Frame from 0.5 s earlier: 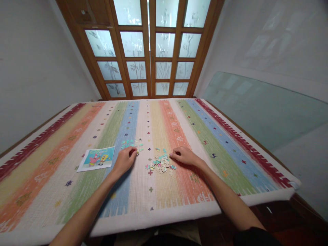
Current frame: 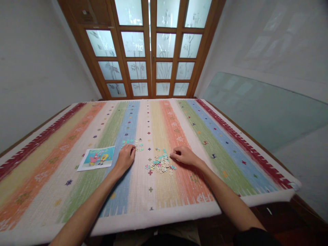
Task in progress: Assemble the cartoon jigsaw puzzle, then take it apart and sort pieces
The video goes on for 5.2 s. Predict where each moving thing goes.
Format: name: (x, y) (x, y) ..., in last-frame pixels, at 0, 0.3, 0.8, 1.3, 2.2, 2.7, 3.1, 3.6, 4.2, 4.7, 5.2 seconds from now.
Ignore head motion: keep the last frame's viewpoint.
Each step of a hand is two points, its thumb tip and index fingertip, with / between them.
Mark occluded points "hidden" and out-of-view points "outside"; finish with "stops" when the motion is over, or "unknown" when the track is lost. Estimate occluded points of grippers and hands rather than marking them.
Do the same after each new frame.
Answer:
small multicolored jigsaw piece: hidden hidden hidden (163, 161) (131, 150) stops
left hand: (135, 150)/(135, 151) (136, 149)/(137, 150) (155, 158)/(157, 157) (162, 161)/(161, 164) (131, 151)/(130, 154) (131, 152)/(131, 154) (137, 153)/(138, 153) (166, 166)/(163, 167) (157, 162)/(160, 162) (163, 176)/(163, 176) (162, 175)/(162, 174)
right hand: (171, 155)/(177, 159) (170, 164)/(168, 162) (168, 162)/(167, 163) (166, 160)/(167, 163) (170, 167)/(171, 167) (169, 168)/(171, 168) (168, 164)/(170, 165) (166, 164)/(169, 165) stops

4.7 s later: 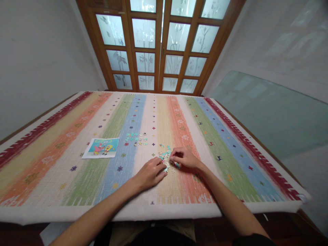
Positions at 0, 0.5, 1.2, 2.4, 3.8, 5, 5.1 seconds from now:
small turquoise jigsaw piece: (166, 170) (164, 168) (129, 144) stops
small turquoise jigsaw piece: hidden hidden hidden (168, 161) (126, 145) stops
left hand: (166, 173)/(166, 172) (165, 171)/(165, 170) (130, 145)/(130, 144) (166, 164)/(167, 163) (127, 146)/(127, 148) (159, 167)/(159, 171) (159, 169)/(159, 172)
right hand: (170, 159)/(172, 161) (170, 159)/(172, 160) (172, 158)/(173, 160) (170, 163)/(173, 163) (173, 168)/(173, 167) (170, 166)/(170, 166) (170, 164)/(169, 165)

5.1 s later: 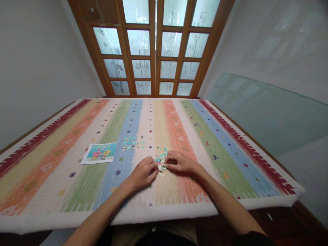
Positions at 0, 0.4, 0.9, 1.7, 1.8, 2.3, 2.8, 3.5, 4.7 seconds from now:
small turquoise jigsaw piece: hidden (160, 165) (148, 160) (122, 154) stops
left hand: (156, 170)/(157, 174) (160, 169)/(162, 165) (148, 162)/(149, 161) (121, 155)/(121, 154) (122, 154)/(122, 153) (149, 163)/(150, 161) (153, 165)/(153, 167) (154, 164)/(156, 163) (156, 166)/(156, 167)
right hand: (167, 166)/(167, 167) (165, 164)/(166, 167) (163, 162)/(164, 164) (166, 159)/(167, 161) (166, 159)/(166, 161) (162, 162)/(159, 161) (171, 159)/(171, 162) (165, 163)/(165, 164) (164, 162)/(164, 162)

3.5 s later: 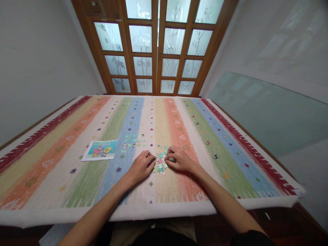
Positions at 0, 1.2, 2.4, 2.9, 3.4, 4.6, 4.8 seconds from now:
small turquoise jigsaw piece: hidden (157, 162) (158, 160) (160, 162) (147, 157) hidden hidden
left hand: (155, 162)/(157, 162) (157, 164)/(157, 165) (159, 159)/(157, 163) (160, 163)/(158, 167) (145, 159)/(146, 163) (135, 158)/(137, 155) (146, 158)/(148, 155)

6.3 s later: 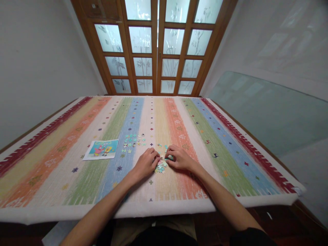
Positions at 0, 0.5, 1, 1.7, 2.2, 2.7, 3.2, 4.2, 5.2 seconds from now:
small turquoise jigsaw piece: (160, 158) (137, 154) (135, 152) stops
small turquoise jigsaw piece: hidden hidden hidden hidden (163, 157) (140, 151) (139, 150) hidden hidden
small turquoise jigsaw piece: hidden hidden hidden hidden hidden hidden hidden (153, 155) (144, 150)
left hand: (158, 158)/(159, 160) (134, 155)/(135, 157) (136, 157)/(136, 156) (154, 158)/(155, 156) (162, 158)/(161, 161) (139, 151)/(138, 154) (139, 151)/(139, 151) (152, 155)/(152, 157) (144, 153)/(146, 155)
right hand: (167, 160)/(166, 160) (168, 160)/(165, 161) (168, 160)/(166, 161) (168, 158)/(168, 158) (169, 154)/(169, 154) (168, 153)/(168, 154) (167, 154)/(168, 155) (166, 155)/(165, 156) (169, 151)/(166, 151)

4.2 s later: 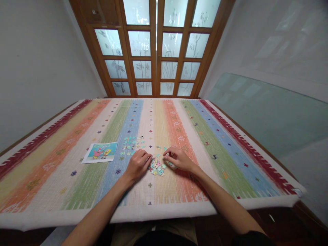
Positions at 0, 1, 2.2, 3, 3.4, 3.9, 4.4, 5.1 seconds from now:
small turquoise jigsaw piece: (152, 157) (143, 152) hidden (143, 152) stops
small turquoise jigsaw piece: hidden hidden (159, 157) (133, 157) (121, 159) stops
left hand: (151, 157)/(151, 160) (143, 155)/(145, 158) (158, 159)/(159, 159) (132, 157)/(132, 158) (118, 160)/(118, 161) (123, 159)/(123, 160) (150, 167)/(151, 166) (144, 165)/(146, 163)
right hand: (165, 157)/(164, 158) (168, 153)/(165, 153) (165, 156)/(163, 157) (167, 155)/(165, 157) (167, 155)/(165, 157) (161, 164)/(159, 164) (161, 167)/(159, 166) (160, 166)/(157, 166)

